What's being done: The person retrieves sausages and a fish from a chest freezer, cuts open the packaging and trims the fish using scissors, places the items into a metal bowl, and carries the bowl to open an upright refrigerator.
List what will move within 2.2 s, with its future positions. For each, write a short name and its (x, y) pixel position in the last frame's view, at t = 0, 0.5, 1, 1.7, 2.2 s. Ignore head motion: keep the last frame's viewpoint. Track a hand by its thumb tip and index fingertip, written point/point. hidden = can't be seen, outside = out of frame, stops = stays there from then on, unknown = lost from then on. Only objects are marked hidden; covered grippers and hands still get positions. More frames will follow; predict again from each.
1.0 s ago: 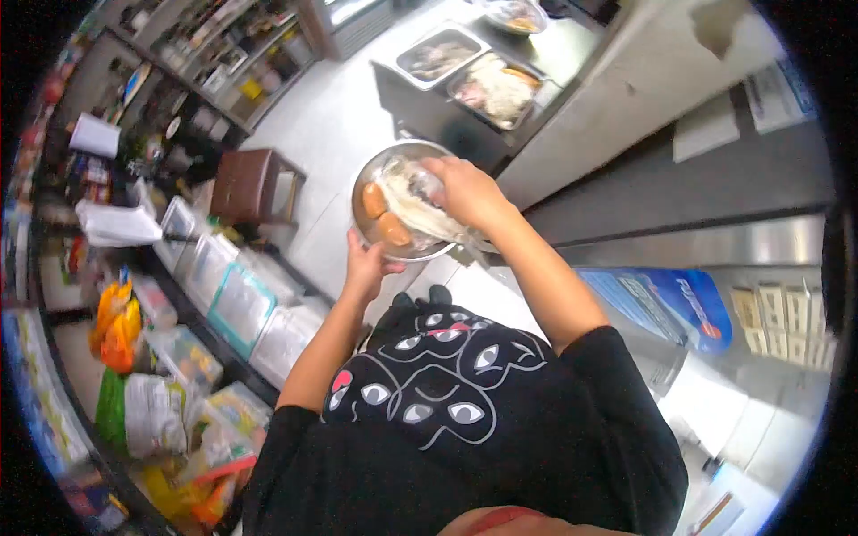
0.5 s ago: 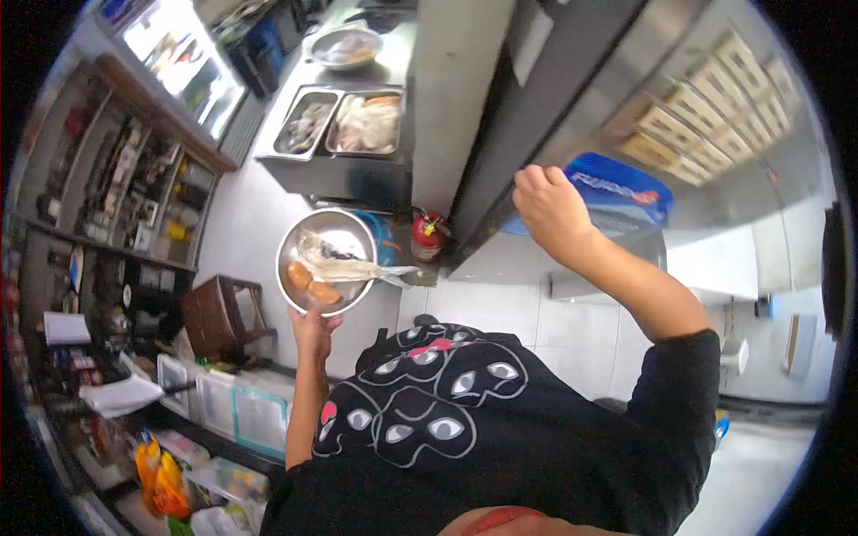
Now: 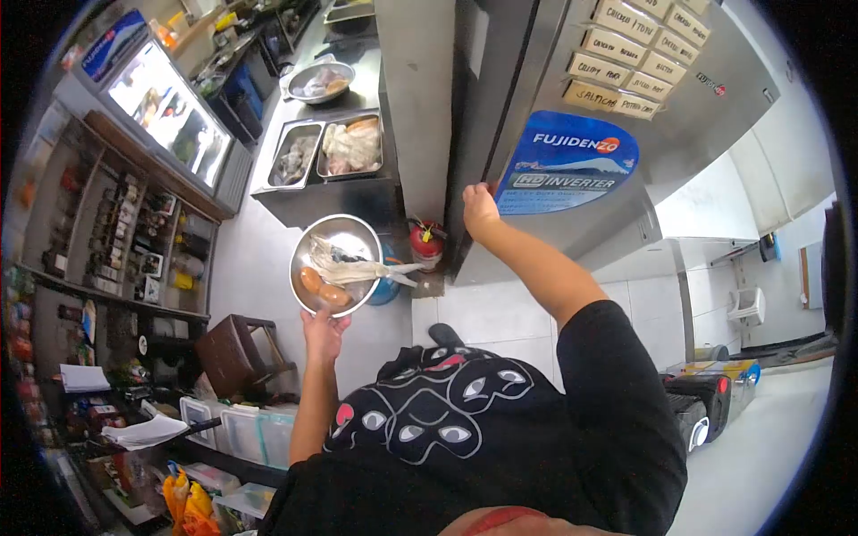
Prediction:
metal bowl with fish and sausages: (337, 264) (335, 284) (340, 270) (363, 256) (340, 265)
gray upright refrigerator door: (590, 154) (603, 148) (631, 171) (707, 268) (707, 268)
left hand: (327, 304)/(315, 295) (327, 323)/(316, 314) (331, 310)/(321, 300) (342, 294)/(334, 278) (328, 307)/(317, 293)
right hand: (476, 220)/(478, 208) outside unknown

